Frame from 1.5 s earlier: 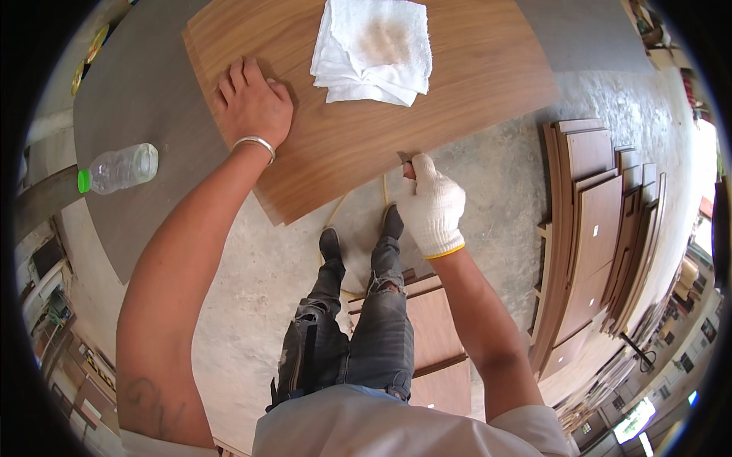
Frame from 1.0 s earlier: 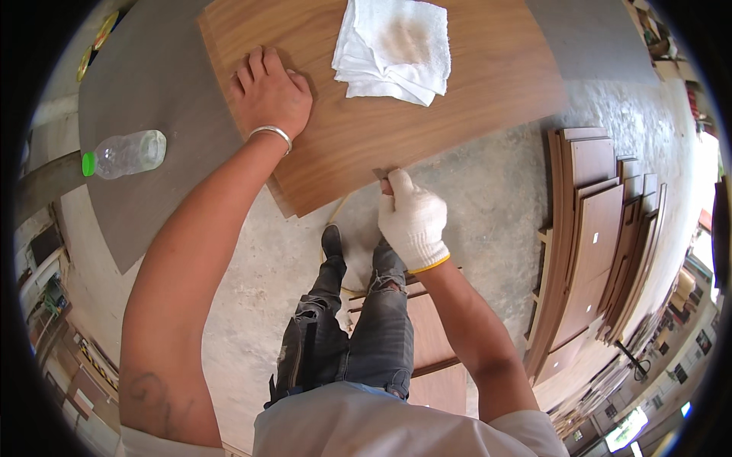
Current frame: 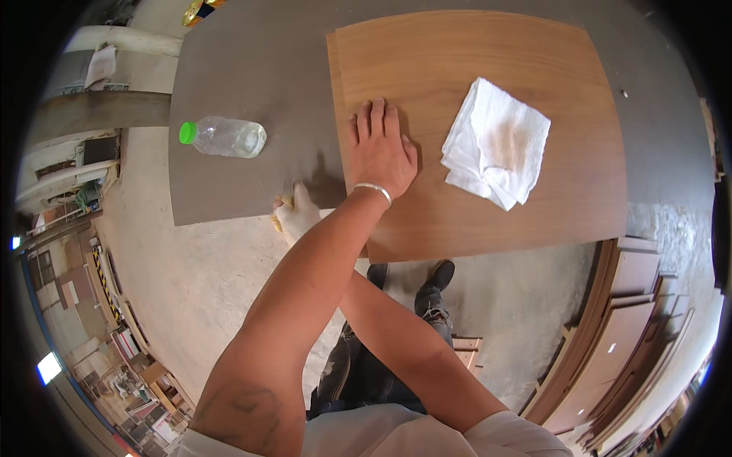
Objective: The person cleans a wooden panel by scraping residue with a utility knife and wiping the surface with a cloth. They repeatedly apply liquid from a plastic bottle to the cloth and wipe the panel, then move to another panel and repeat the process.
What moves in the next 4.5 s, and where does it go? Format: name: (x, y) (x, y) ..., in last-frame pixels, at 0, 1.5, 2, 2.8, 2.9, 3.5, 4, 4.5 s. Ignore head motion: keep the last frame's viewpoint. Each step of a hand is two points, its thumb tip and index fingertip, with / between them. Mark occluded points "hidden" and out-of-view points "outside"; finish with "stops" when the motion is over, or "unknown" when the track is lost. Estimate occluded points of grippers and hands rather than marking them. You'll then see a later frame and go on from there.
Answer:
white stained cloth: (498, 143) (408, 238) (474, 229) (609, 204) (608, 162) (609, 194) (570, 164) (612, 216)
small knife blade with taped handle: (284, 202) (276, 106) stops
left hand: (402, 136)/(391, 105) (393, 135)/(386, 105) (370, 146)/(366, 112) (371, 158)/(359, 124) (375, 157)/(363, 124) (360, 156)/(348, 125) (357, 150)/(344, 120) (369, 158)/(355, 126)
right hand: (292, 245)/(292, 235) (411, 251)/(424, 224) (465, 250)/(483, 216) (592, 211)/(602, 197) (590, 188)/(602, 175) (590, 212)/(602, 197) (538, 178)/(555, 149) (590, 228)/(605, 213)

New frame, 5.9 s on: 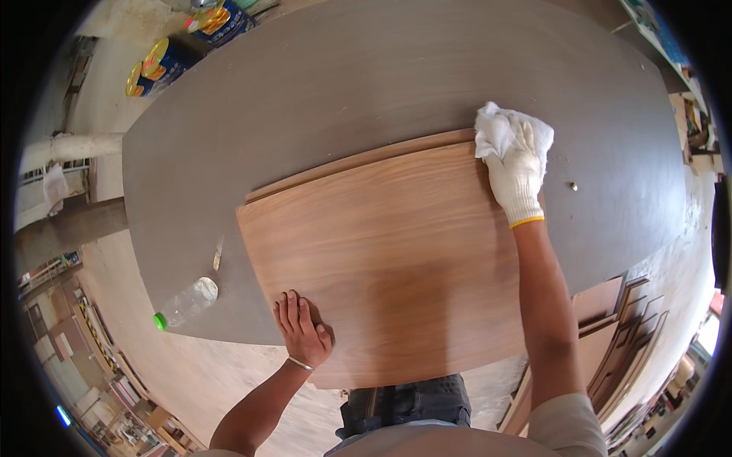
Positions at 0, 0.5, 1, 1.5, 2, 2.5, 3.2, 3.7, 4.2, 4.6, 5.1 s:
white stained cloth: (512, 133) (475, 148) (421, 162) (412, 167) (531, 262) (531, 286) (424, 311) stops
small knife blade with taped handle: (217, 255) (217, 255) (217, 255) (217, 255) (217, 255) (217, 255) (217, 248) (344, 195) (251, 208) (251, 211) (290, 196)
brown wooden panel: (389, 268) (389, 268) (389, 268) (389, 268) (400, 279) (406, 283) (396, 274) stops
left hand: (319, 324)/(301, 297) (319, 323)/(302, 297) (319, 325)/(301, 298) (318, 327)/(301, 301) (395, 207)/(393, 168) (419, 205)/(415, 168) (228, 255)/(227, 257) (350, 246)/(357, 244) (244, 216)/(240, 219) (251, 215)/(250, 219) (292, 204)/(291, 213)
right hand: (431, 153)/(434, 136) (442, 150)/(451, 137) (382, 177)/(394, 149) (385, 190)/(384, 167) (513, 278)/(525, 253) (512, 299)/(527, 275) (438, 302)/(419, 283) (347, 203)/(337, 208) (252, 193)/(257, 187) (251, 201)/(256, 196) (295, 182)/(299, 180)

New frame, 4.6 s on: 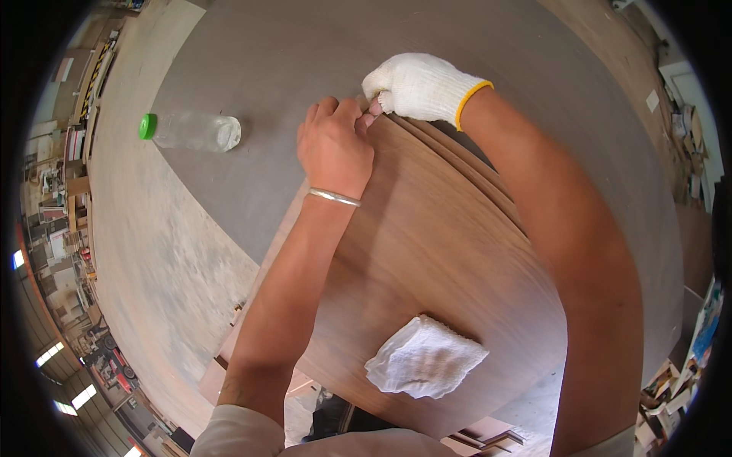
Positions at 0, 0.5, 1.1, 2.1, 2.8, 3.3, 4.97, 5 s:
small knife blade with taped handle: (371, 114) (433, 151) (529, 243) (535, 249) (573, 299) (585, 314) (612, 335) (612, 335)
left hand: (364, 117)/(359, 119) (421, 157)/(415, 165) (518, 243)/(512, 254) (519, 249)/(511, 254) (561, 300)/(555, 308) (576, 316)/(570, 322) (574, 330)/(588, 307) (570, 325)/(584, 302)
right hand: (379, 105)/(385, 105) (439, 139)/(444, 142) (524, 222)/(530, 228) (533, 230)/(537, 230) (577, 285)/(579, 289) (589, 301)/(588, 304) (530, 396)/(547, 380) (514, 398)/(529, 382)

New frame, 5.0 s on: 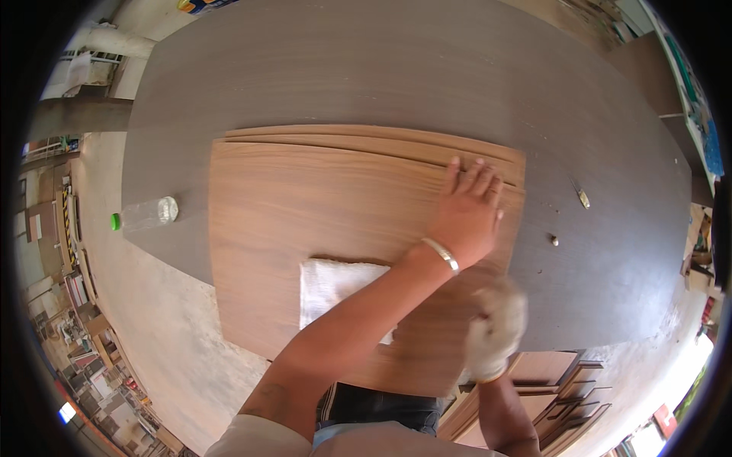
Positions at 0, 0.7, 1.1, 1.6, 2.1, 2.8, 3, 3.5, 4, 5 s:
white stained cloth: (339, 292) (384, 170) (416, 170) (478, 180) (440, 171) (326, 147) (248, 142) (222, 158) (287, 296) (381, 430)
brown wooden panel: (360, 257) (360, 257) (360, 257) (360, 257) (360, 257) (360, 257) (360, 257) (357, 255) (366, 236) (396, 328)
left hand: (493, 207)/(492, 176) (252, 237)/(240, 209) (257, 241)/(243, 210) (261, 241)/(246, 210) (277, 249)/(258, 215) (282, 246)/(261, 212) (288, 246)/(267, 210) (328, 327)/(337, 307) (337, 375)/(349, 360) (305, 406)/(317, 386)
right hand: (483, 315)/(481, 287) (378, 180)/(399, 151) (401, 188)/(430, 162) (465, 196)/(495, 171) (435, 186)/(457, 156) (329, 170)/(330, 139) (253, 157)/(255, 133) (226, 188)/(221, 154) (299, 324)/(288, 294) (369, 422)/(381, 417)

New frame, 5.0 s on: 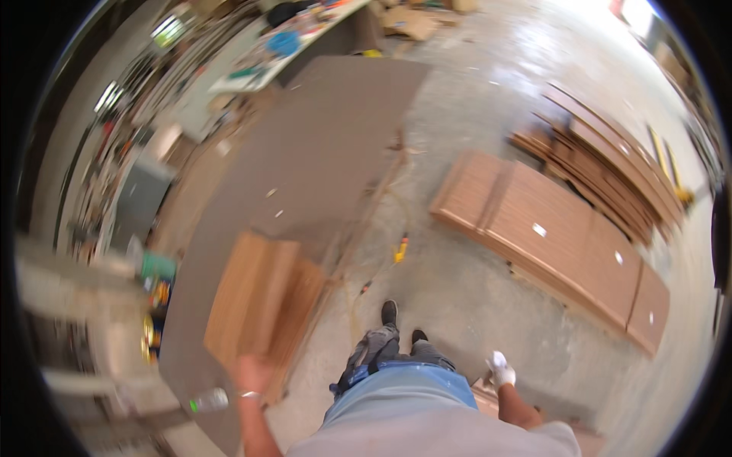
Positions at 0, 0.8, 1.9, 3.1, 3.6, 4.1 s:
white stained cloth: (498, 362) (500, 363) (556, 395) (581, 372) (572, 357) (595, 314)
brown wooden panel: (254, 303) (480, 206) (589, 268) (590, 273) (595, 245) (542, 217)
left hand: (266, 361)/(257, 346) (464, 198)/(467, 182) (612, 232)/(612, 229) (577, 262)/(570, 238) (559, 280)/(557, 276) (476, 290)/(473, 288)
right hand: (490, 373)/(491, 359) (498, 365)/(501, 361) (556, 399)/(554, 403) (583, 379)/(583, 379) (580, 375)/(580, 371) (621, 330)/(604, 305)

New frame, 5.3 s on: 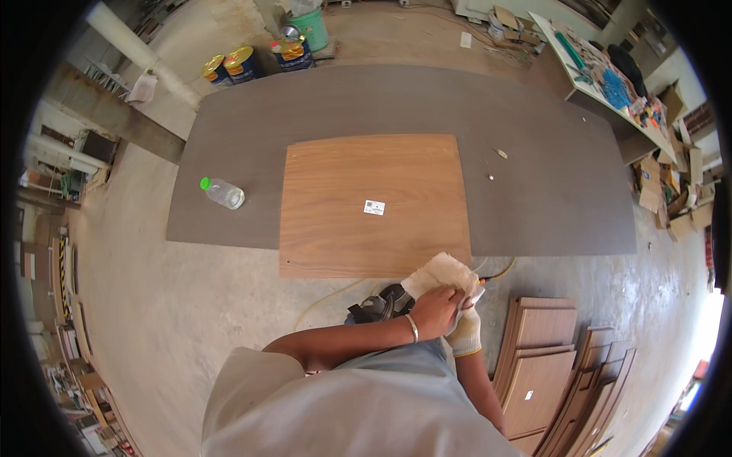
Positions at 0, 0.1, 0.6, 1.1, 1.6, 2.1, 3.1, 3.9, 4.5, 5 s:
white stained cloth: (443, 280) (438, 283) (456, 277) (352, 234) (327, 204) (302, 196) (457, 223) (464, 177) (459, 159) (301, 145)
clear plastic bottle with green cap: (223, 193) (223, 193) (223, 193) (241, 169) (227, 144) (238, 172) stops
left hand: (456, 309)/(457, 302) (451, 319)/(455, 309) (284, 252)/(280, 246) (263, 187)/(255, 176) (274, 163)/(278, 161) (251, 186)/(256, 175) (352, 237)/(358, 216) (360, 246)/(365, 224) (366, 242)/(371, 221) (373, 243)/(374, 231)
right hand: (468, 297)/(454, 286) (458, 298)/(449, 288) (466, 273)/(455, 261) (364, 234)/(367, 225) (342, 205)/(342, 195) (325, 194)/(299, 184) (441, 226)/(458, 217) (452, 188)/(456, 176) (454, 159)/(462, 153) (292, 157)/(291, 147)

